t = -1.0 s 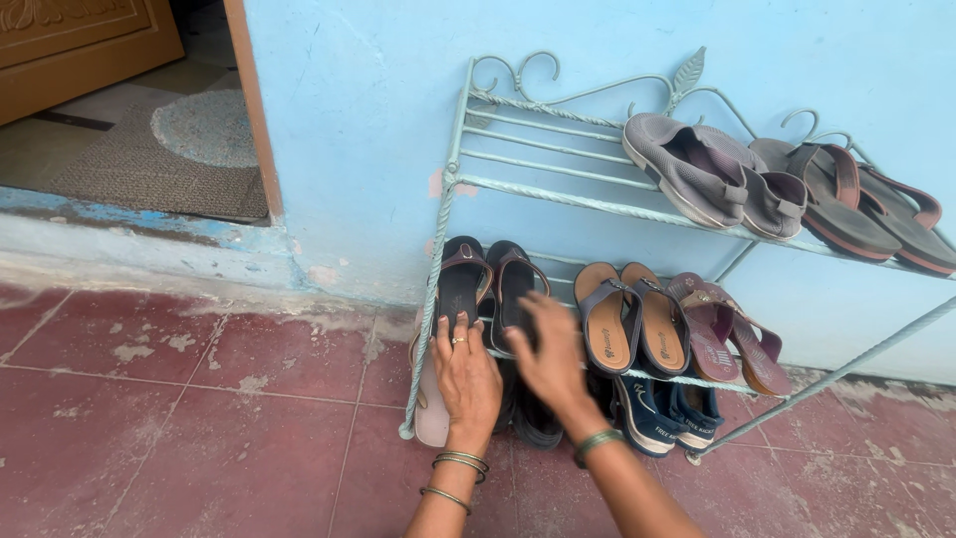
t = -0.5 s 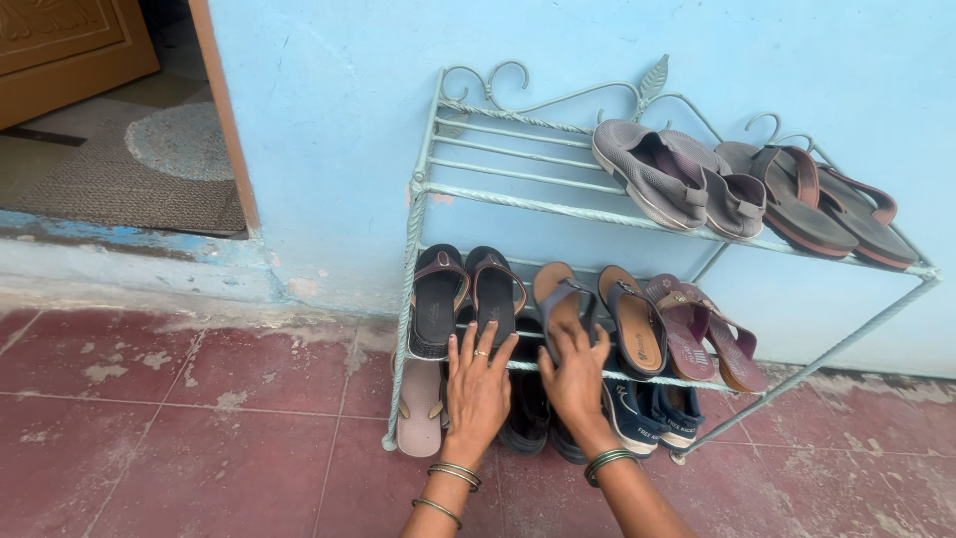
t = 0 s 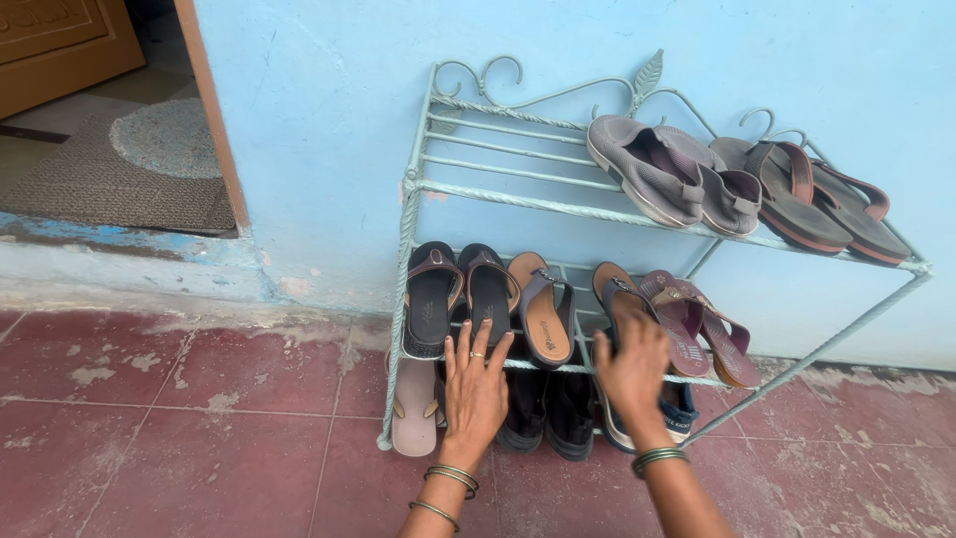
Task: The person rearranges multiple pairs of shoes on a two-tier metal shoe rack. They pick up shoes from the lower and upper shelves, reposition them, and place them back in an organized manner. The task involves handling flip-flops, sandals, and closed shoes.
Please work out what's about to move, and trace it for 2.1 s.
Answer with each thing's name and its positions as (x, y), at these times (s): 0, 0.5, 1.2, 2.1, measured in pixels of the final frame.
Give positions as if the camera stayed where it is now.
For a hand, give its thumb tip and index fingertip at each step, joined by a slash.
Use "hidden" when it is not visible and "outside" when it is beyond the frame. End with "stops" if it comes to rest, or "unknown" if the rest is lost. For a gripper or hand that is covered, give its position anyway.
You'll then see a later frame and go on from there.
tan flip-flop with grey straps: (623, 309) (597, 309) stops
maroon flip-flop: (675, 323) (675, 323) (657, 318) (640, 317)
maroon flip-flop: (723, 338) (723, 338) (723, 338) (694, 321)
left hand: (498, 373)/(507, 333) (544, 403)/(569, 367) (549, 406)/(568, 376) (547, 407)/(560, 395)
right hand: (593, 335)/(618, 312) (581, 354)/(595, 325) (655, 353)/(670, 330) (677, 346)/(693, 335)

